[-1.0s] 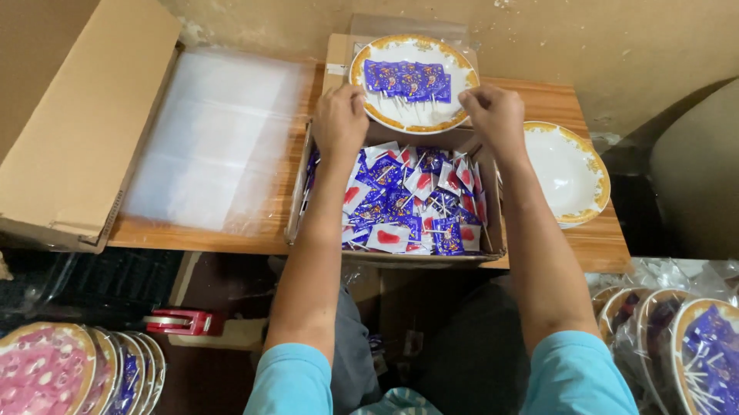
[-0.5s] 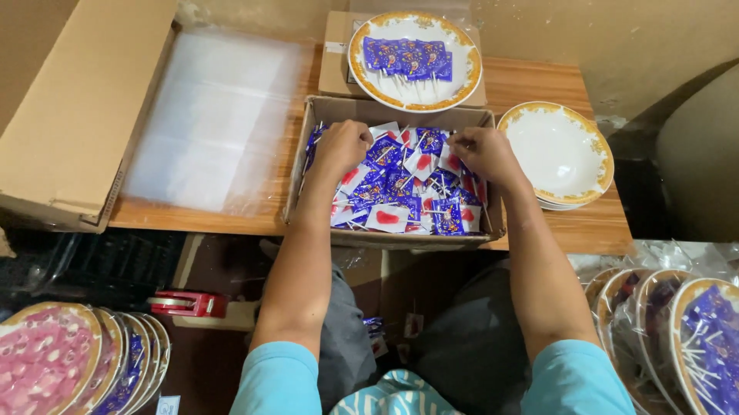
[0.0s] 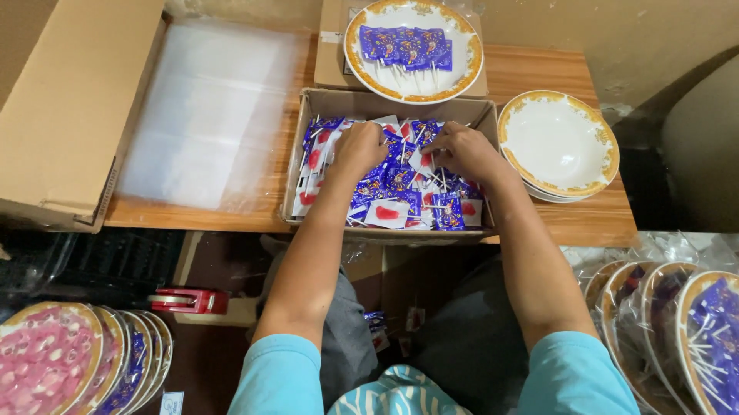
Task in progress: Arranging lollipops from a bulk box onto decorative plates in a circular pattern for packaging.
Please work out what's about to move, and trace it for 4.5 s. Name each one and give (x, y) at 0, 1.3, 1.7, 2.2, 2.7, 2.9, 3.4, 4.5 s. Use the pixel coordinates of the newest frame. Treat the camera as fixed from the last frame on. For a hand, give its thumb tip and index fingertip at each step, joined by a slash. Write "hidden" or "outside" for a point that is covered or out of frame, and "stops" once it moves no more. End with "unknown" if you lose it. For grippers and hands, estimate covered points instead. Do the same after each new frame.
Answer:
purple-wrapped lollipop: (390, 148) (382, 75) (397, 75) (398, 52) (394, 46) (393, 43) hidden hidden
purple-wrapped lollipop: hidden (457, 78) (467, 47) (463, 30) (436, 47) stops
left hand: (383, 150)/(383, 147) (351, 97)/(354, 96) (370, 97)/(370, 94) (386, 78)/(385, 71) (403, 72)/(400, 70) (343, 77)/(348, 76) (342, 155)/(335, 146) (331, 146)/(334, 138)
right hand: (435, 161)/(425, 153) (476, 93)/(480, 94) (482, 68)/(484, 69) (477, 52)/(479, 54) (450, 62)/(453, 65) (486, 64)/(487, 77) (439, 133)/(427, 124) (463, 145)/(461, 136)

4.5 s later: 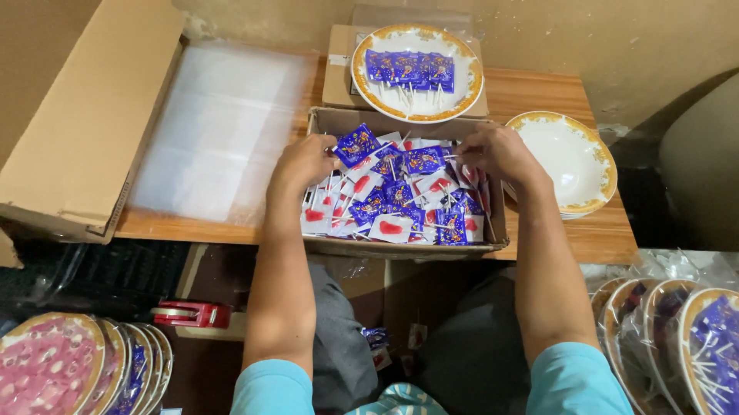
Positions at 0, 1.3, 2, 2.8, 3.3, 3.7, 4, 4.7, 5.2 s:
purple-wrapped lollipop: (357, 145) (408, 86) (396, 62) (395, 65) hidden hidden hidden hidden hidden
purple-wrapped lollipop: (424, 160) (444, 52) (430, 66) (429, 65) hidden hidden hidden hidden hidden
purple-wrapped lollipop: hidden hidden hidden hidden hidden hidden (361, 147) (368, 94) (386, 96)
purple-wrapped lollipop: hidden hidden hidden hidden (397, 196) (394, 198) (421, 162) (455, 95) (464, 69)
left hand: (335, 163)/(337, 155) (396, 112)/(398, 108) (399, 83)/(398, 79) (353, 99)/(353, 91) (347, 184)/(343, 172) (347, 180)/(342, 174) (342, 168)/(343, 171) (352, 126)/(353, 122) (369, 122)/(370, 118)
right hand: (463, 163)/(461, 154) (468, 73)/(470, 71) (433, 92)/(436, 89) (473, 92)/(471, 85) (422, 199)/(415, 194) (417, 205)/(413, 197) (436, 163)/(437, 151) (468, 115)/(473, 110) (475, 90)/(478, 88)

